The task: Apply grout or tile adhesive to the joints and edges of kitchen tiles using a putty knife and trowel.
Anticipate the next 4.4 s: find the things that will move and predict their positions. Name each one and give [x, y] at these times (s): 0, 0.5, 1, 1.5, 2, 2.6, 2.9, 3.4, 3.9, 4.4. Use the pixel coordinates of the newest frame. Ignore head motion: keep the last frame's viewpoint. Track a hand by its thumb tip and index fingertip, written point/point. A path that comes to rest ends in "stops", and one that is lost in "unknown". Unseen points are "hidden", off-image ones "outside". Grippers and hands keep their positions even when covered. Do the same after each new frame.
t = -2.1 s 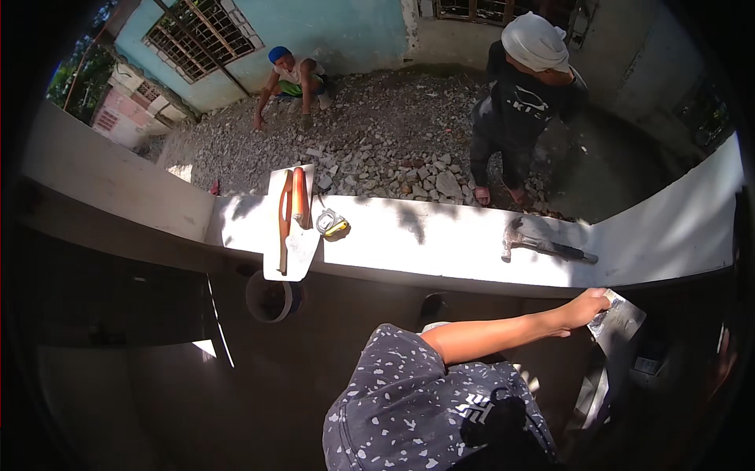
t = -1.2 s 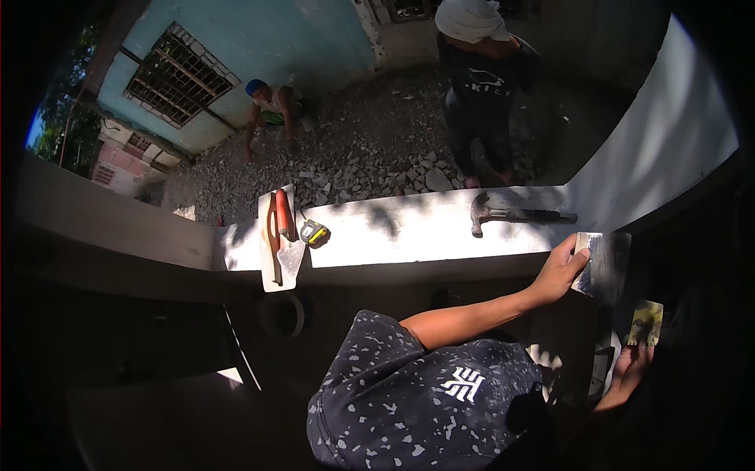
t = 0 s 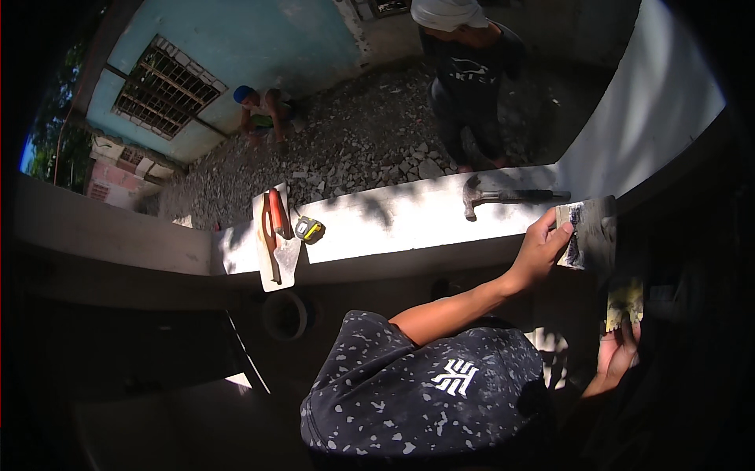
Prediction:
wide steel putty blade: [586, 233] [578, 229] [579, 234] [562, 260] [547, 253] [546, 243] [545, 243] [549, 246] [553, 251] [531, 238]
yellow grout-stained putty blade: [625, 304] [612, 302] [599, 294] [668, 256] hidden hidden hidden hidden hidden hidden
left hand: [570, 225]/[577, 216] [561, 223]/[561, 227] [559, 229]/[562, 227] [551, 261]/[561, 248] [529, 248]/[533, 242] [527, 236]/[530, 233] [526, 234]/[527, 233] [529, 241]/[532, 238] [533, 242]/[531, 243] [511, 229]/[515, 226]
right hand: [623, 326]/[634, 302] [614, 318]/[618, 298] [601, 309]/[604, 290] [670, 272]/[674, 251] unknown

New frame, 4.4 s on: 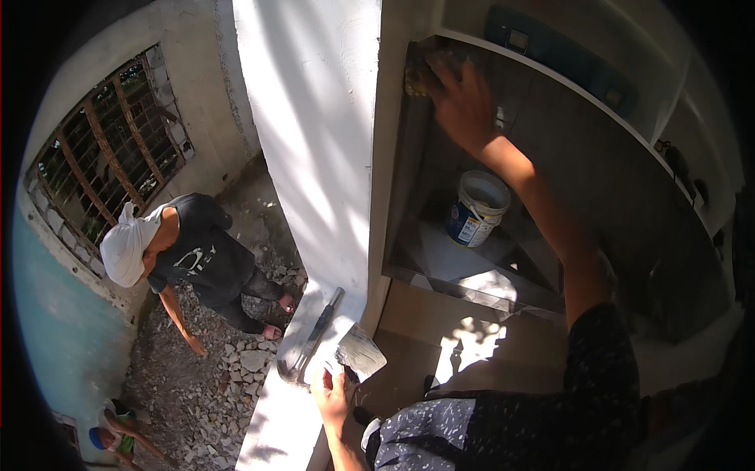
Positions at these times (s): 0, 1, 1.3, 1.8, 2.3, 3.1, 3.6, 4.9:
wide steel putty blade: [356, 354] [369, 336] [373, 352] [336, 380] [344, 384] [385, 365] [459, 337] [571, 291]
yellow grout-stained putty blade: [423, 71] [428, 308] [446, 112] [426, 64] [407, 188] [434, 365] [534, 343] hidden
left hand: [339, 368]/[338, 363] [354, 341]/[365, 336] [352, 355]/[361, 345] [320, 380]/[326, 372] [327, 383]/[333, 374] [368, 366]/[375, 367] [454, 332]/[455, 335] [570, 303]/[564, 293]
right hand: [440, 92]/[423, 73] [443, 317]/[426, 307] [457, 135]/[449, 108] [441, 84]/[424, 61] [408, 202]/[399, 189] [434, 373]/[424, 365] [532, 350]/[532, 341] [577, 274]/[576, 268]

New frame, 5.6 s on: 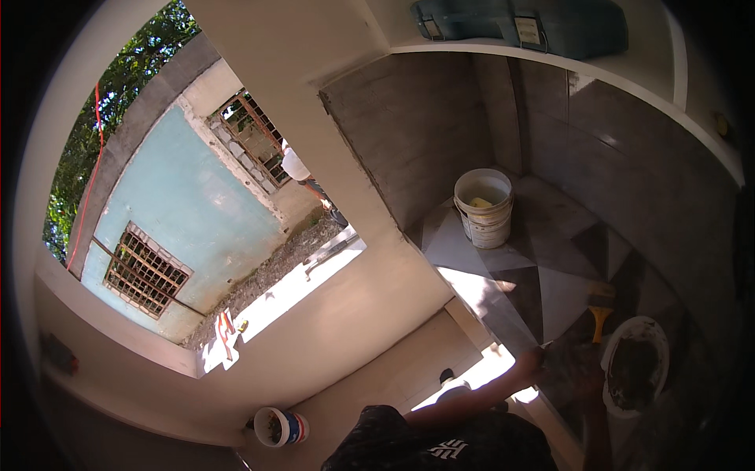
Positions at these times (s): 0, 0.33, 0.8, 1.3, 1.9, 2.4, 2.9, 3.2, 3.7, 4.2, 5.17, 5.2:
wide steel putty blade: [557, 357] [499, 334] [447, 316] [395, 288] [402, 270] [408, 256] [381, 216] [374, 230] [366, 238] stops
yellow grout-stained putty blade: hidden hidden [510, 318] [481, 234] [515, 233] [465, 225] [391, 200] [385, 160] [346, 84] [348, 79] [380, 74] [381, 68]
left hand: [542, 373]/[546, 357] [482, 333]/[491, 329] [432, 309]/[443, 306] [386, 281]/[399, 278] [392, 263]/[402, 259] [397, 247]/[400, 250] [369, 211]/[375, 206] [362, 225]/[372, 218] [357, 233]/[363, 228] [357, 233]/[367, 230] [356, 235]/[362, 233] [355, 234]/[361, 233]
right hand: [570, 371]/[571, 355] [564, 370]/[560, 355] [517, 326]/[517, 316] [484, 243]/[482, 225] [526, 239]/[520, 230] [481, 235]/[468, 222] [412, 209]/[390, 199] [402, 165]/[380, 154] [363, 83]/[341, 78] [363, 77]/[341, 77] [391, 75]/[372, 67] [391, 75]/[372, 67]

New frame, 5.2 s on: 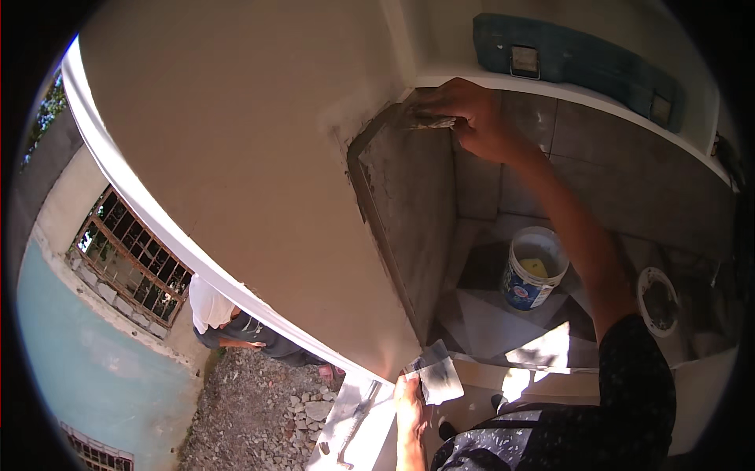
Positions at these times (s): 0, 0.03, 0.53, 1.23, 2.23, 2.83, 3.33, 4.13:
wide steel putty blade: [434, 374] [433, 375] [444, 366] [436, 377] [440, 345] [463, 336] [449, 358] [439, 353]
yellow grout-stained putty blade: [427, 119] [427, 109] [397, 108] [408, 90] [510, 324] [516, 324] [464, 93] [424, 93]
left hand: [412, 376]/[417, 369] [411, 376]/[417, 370] [421, 367]/[427, 354] [415, 379]/[420, 363] [420, 355]/[421, 340] [469, 353]/[458, 341] [439, 369]/[440, 368] [426, 364]/[428, 362]
right hand: [445, 122]/[415, 106] [444, 122]/[414, 106] [438, 119]/[408, 106] [427, 92]/[425, 88] [521, 333]/[508, 321] [520, 329]/[512, 317] [476, 111]/[466, 97] [451, 97]/[422, 84]

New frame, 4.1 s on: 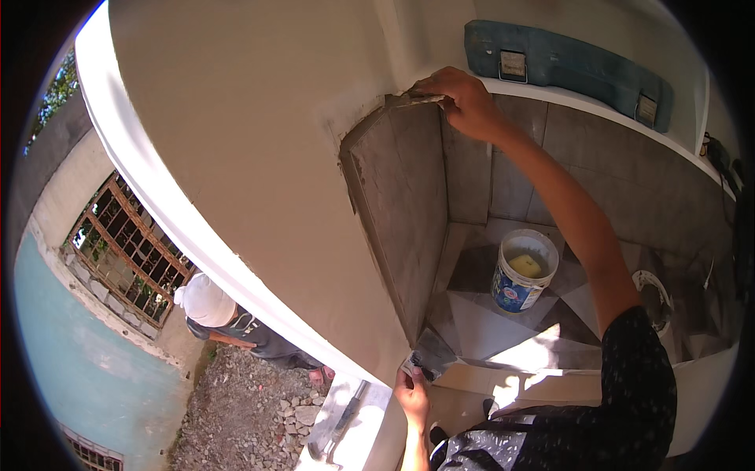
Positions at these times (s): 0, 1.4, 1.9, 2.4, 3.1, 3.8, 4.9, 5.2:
wide steel putty blade: [429, 356] [432, 355] [430, 360] [450, 360] [439, 389] [595, 363] [566, 339] [558, 332]
yellow grout-stained putty blade: [416, 98] [398, 117] [401, 91] [386, 193] [481, 381] [642, 312] [602, 316] [584, 318]
left hand: [416, 367]/[418, 365] [420, 364]/[424, 364] [415, 369]/[419, 376] [434, 357]/[440, 354] [425, 392]/[429, 379] [590, 350]/[597, 346] [627, 337]/[622, 314] [563, 345]/[554, 338]
right hand: [442, 102]/[414, 88] [433, 123]/[412, 112] [416, 97]/[416, 96] [432, 195]/[413, 176] [490, 397]/[482, 388] [646, 320]/[646, 318] [621, 327]/[619, 307] [589, 323]/[582, 311]

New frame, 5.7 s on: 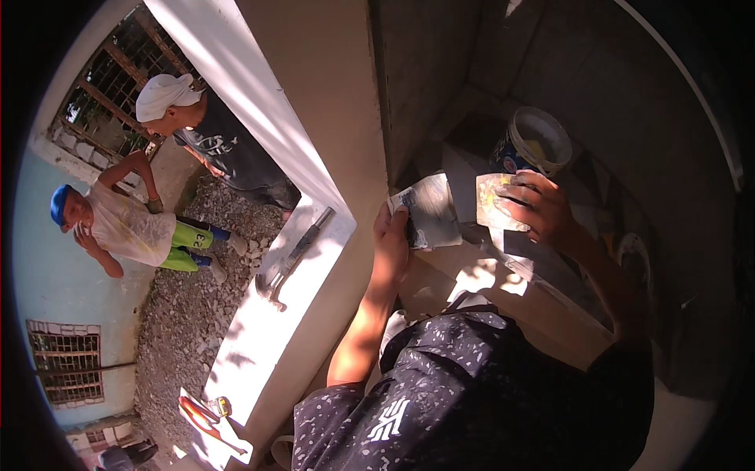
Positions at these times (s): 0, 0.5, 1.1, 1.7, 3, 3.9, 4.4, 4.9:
wide steel putty blade: [426, 213] [419, 194] [423, 212] [409, 212] [405, 206] [419, 205] [425, 208] [430, 208]
yellow grout-stained putty blade: [503, 201] [469, 191] outside outside outside outside outside outside
left hand: [408, 208]/[417, 199] [396, 188]/[406, 183] [406, 202]/[415, 185] [388, 205]/[398, 191] [386, 202]/[394, 187] [398, 200]/[409, 189] [404, 199]/[419, 196] [409, 199]/[424, 192]
right hand: [518, 221]/[509, 207] [491, 215]/[473, 198] outside outside outside outside outside outside

